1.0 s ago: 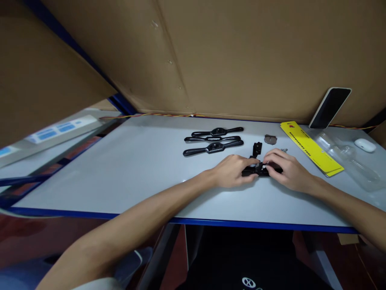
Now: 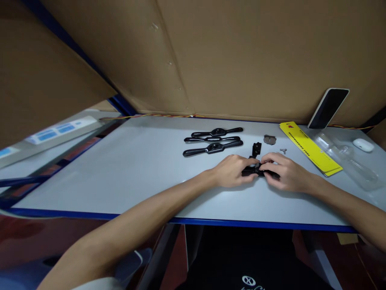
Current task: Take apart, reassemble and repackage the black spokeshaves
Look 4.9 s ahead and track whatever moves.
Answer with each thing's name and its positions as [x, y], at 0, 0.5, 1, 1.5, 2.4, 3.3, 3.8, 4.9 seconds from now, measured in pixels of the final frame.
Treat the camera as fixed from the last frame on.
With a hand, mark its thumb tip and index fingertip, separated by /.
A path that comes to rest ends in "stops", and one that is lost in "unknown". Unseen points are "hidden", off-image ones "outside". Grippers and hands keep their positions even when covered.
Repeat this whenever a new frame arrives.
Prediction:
black spokeshave cap iron: hidden hidden hidden [270, 164] [264, 167] [264, 163] [261, 169] [261, 170]
left hand: [257, 175]/[258, 166] [253, 166]/[255, 170] [253, 165]/[253, 170] [253, 165]/[255, 169] [252, 165]/[255, 169] [252, 166]/[255, 169] [253, 163]/[255, 169] [255, 164]/[255, 169]
right hand: [266, 172]/[258, 173] [266, 170]/[255, 172] [266, 170]/[251, 174] [274, 160]/[266, 167] [269, 165]/[268, 167] [264, 168]/[257, 155] [264, 171]/[256, 165] [281, 160]/[277, 157]

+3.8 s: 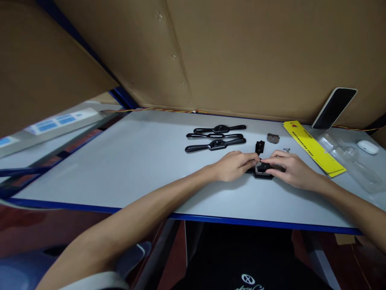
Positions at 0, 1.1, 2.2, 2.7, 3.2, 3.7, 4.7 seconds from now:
silver thumb screw: hidden [281, 155] hidden [275, 160] [268, 166] hidden hidden
left hand: [256, 162]/[257, 167] [257, 163]/[257, 167] [259, 170]/[260, 166] stops
right hand: [266, 170]/[258, 163] [284, 159]/[280, 156] [275, 159]/[266, 162] [276, 158]/[265, 159] [266, 179]/[262, 166] [266, 175]/[263, 168] [269, 166]/[261, 163]

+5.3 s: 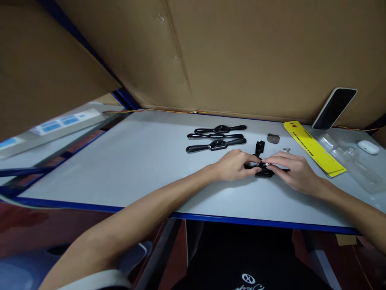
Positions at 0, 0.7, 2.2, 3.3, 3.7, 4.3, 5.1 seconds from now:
right hand: [270, 166]/[260, 165] [267, 169]/[261, 172] [267, 164]/[269, 170] [265, 168]/[263, 168] [268, 169]/[261, 173] [266, 169]/[259, 168] [269, 171]/[257, 167]

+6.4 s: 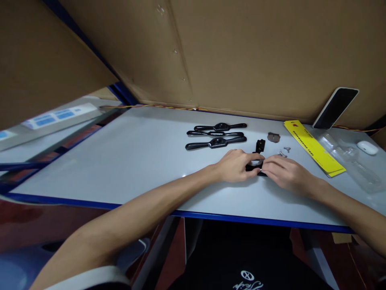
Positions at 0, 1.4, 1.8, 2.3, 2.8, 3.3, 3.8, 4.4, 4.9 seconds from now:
right hand: [267, 170]/[259, 174] [270, 166]/[267, 169] [268, 166]/[262, 169] [268, 171]/[258, 168] [268, 168]/[259, 166] [277, 167]/[261, 168] [277, 172]/[263, 172] [278, 172]/[271, 173] [277, 168]/[264, 168]

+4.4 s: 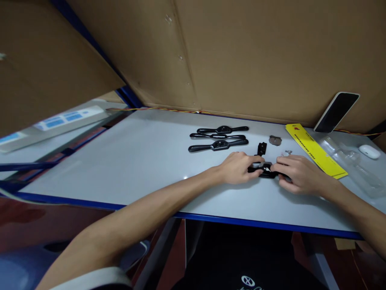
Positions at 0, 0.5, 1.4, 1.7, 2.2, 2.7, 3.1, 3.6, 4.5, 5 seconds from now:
black spokeshave: [267, 172] [268, 172] [266, 173] [266, 173] [266, 174] [265, 173] [264, 169] [266, 164] [269, 162] [265, 162]
black spokeshave cap iron: [267, 169] hidden hidden hidden hidden hidden hidden hidden [270, 159] [264, 158]
silver thumb screw: [267, 168] [266, 169] [267, 166] [268, 165] [266, 170] hidden hidden hidden [271, 160] [264, 158]
left hand: [261, 171]/[264, 163] [261, 171]/[264, 162] [261, 172]/[264, 163] [261, 172]/[264, 163] [261, 172]/[265, 164] [261, 172]/[266, 163] [257, 171]/[267, 161] [260, 171]/[271, 159] [260, 161]/[265, 157] [259, 164]/[249, 154]
right hand: [280, 175]/[273, 175] [278, 171]/[266, 170] [267, 170]/[269, 170] [268, 167]/[274, 178] [270, 172]/[266, 172] [269, 171]/[273, 173] [271, 166]/[275, 171] [274, 161]/[277, 167] [281, 159]/[284, 157] [275, 165]/[276, 164]

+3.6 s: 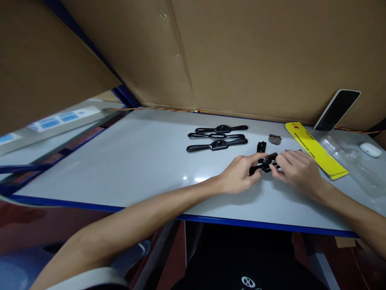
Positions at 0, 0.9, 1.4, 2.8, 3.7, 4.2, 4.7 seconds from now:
black spokeshave: [266, 164] [269, 162] [265, 161] [262, 154] [258, 159] [256, 171] [260, 174]
black spokeshave cap iron: hidden [270, 159] [263, 157] [261, 150] [259, 156] [257, 168] [260, 171]
silver thumb screw: hidden [271, 159] [263, 158] [259, 150] [260, 156] [256, 168] [259, 172]
left hand: [259, 171]/[271, 158] [259, 161]/[265, 156] [258, 164]/[248, 154] [260, 155]/[254, 151] [256, 167]/[256, 148] [258, 160]/[256, 167] [259, 163]/[257, 173]
right hand: [273, 161]/[277, 166] [281, 158]/[284, 157] [275, 165]/[276, 164] [270, 162]/[270, 160] [271, 166]/[269, 164] [269, 174]/[271, 169] [273, 175]/[269, 170]

